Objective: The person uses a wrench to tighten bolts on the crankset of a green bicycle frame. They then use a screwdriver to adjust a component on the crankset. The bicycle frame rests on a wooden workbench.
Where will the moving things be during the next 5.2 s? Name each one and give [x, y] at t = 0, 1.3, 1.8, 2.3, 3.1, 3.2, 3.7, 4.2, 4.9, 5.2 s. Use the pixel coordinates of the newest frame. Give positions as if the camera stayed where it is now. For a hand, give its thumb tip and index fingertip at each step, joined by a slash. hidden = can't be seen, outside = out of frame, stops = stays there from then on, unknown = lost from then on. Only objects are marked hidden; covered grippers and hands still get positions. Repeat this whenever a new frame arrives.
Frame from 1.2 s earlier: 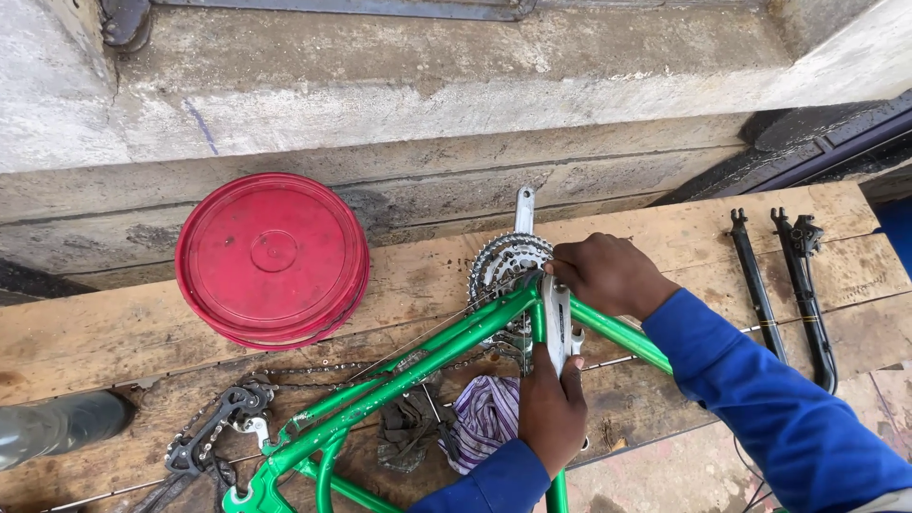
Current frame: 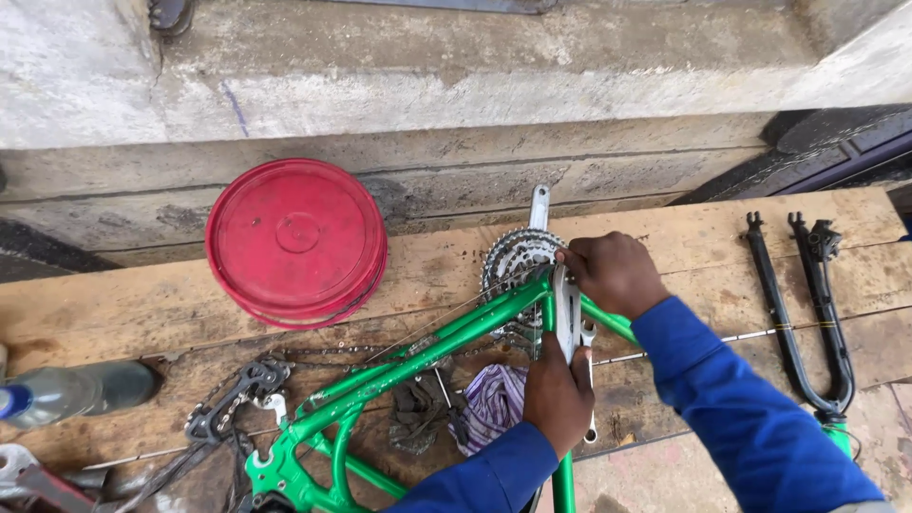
folding bike multi-tool: hidden [604, 290] [605, 302] [666, 306] [621, 341] [608, 360] [580, 376] [580, 378] [577, 377] [596, 372]
left hand: [581, 352]/[566, 352] [575, 367]/[578, 354] [579, 366]/[582, 360] [562, 368]/[568, 366] [551, 366]/[552, 347] [558, 366]/[554, 352] [559, 362]/[556, 350] [554, 365]/[552, 352] [558, 359]/[540, 350] [535, 359]/[515, 342]
right hand: [559, 254]/[578, 274] [575, 300]/[591, 309] [574, 296]/[583, 312] [626, 300]/[644, 323] [593, 337]/[606, 331] [582, 354]/[596, 344] [557, 381]/[584, 365] [553, 366]/[581, 365] [555, 363]/[579, 362] [559, 364]/[596, 355]

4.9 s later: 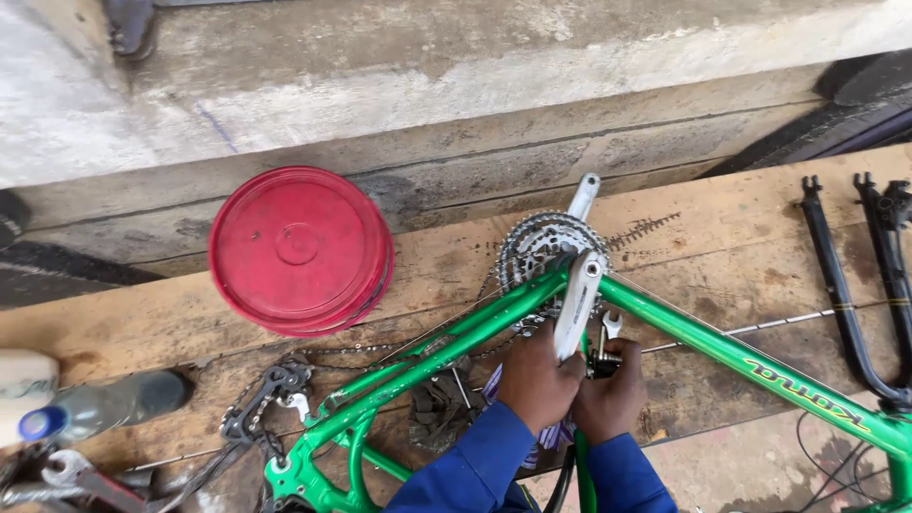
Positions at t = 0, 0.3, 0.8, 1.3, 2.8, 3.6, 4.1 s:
folding bike multi-tool: [603, 366] [621, 363] [419, 401] [364, 385] [221, 362] stops
green bicycle frame: [580, 356] [580, 356] [580, 356] [580, 356] [580, 356] [579, 382] [573, 373]
left hand: [577, 354]/[558, 344] [549, 360]/[529, 340] [398, 365]/[416, 352] [344, 384]/[332, 348] [581, 432]/[570, 432] [602, 399]/[582, 395] [591, 390]/[574, 386]
right hand: [577, 355]/[603, 353] [580, 358]/[620, 348] [424, 435]/[410, 353] [376, 411]/[373, 391] [584, 378]/[580, 356] [628, 454]/[623, 438] outside

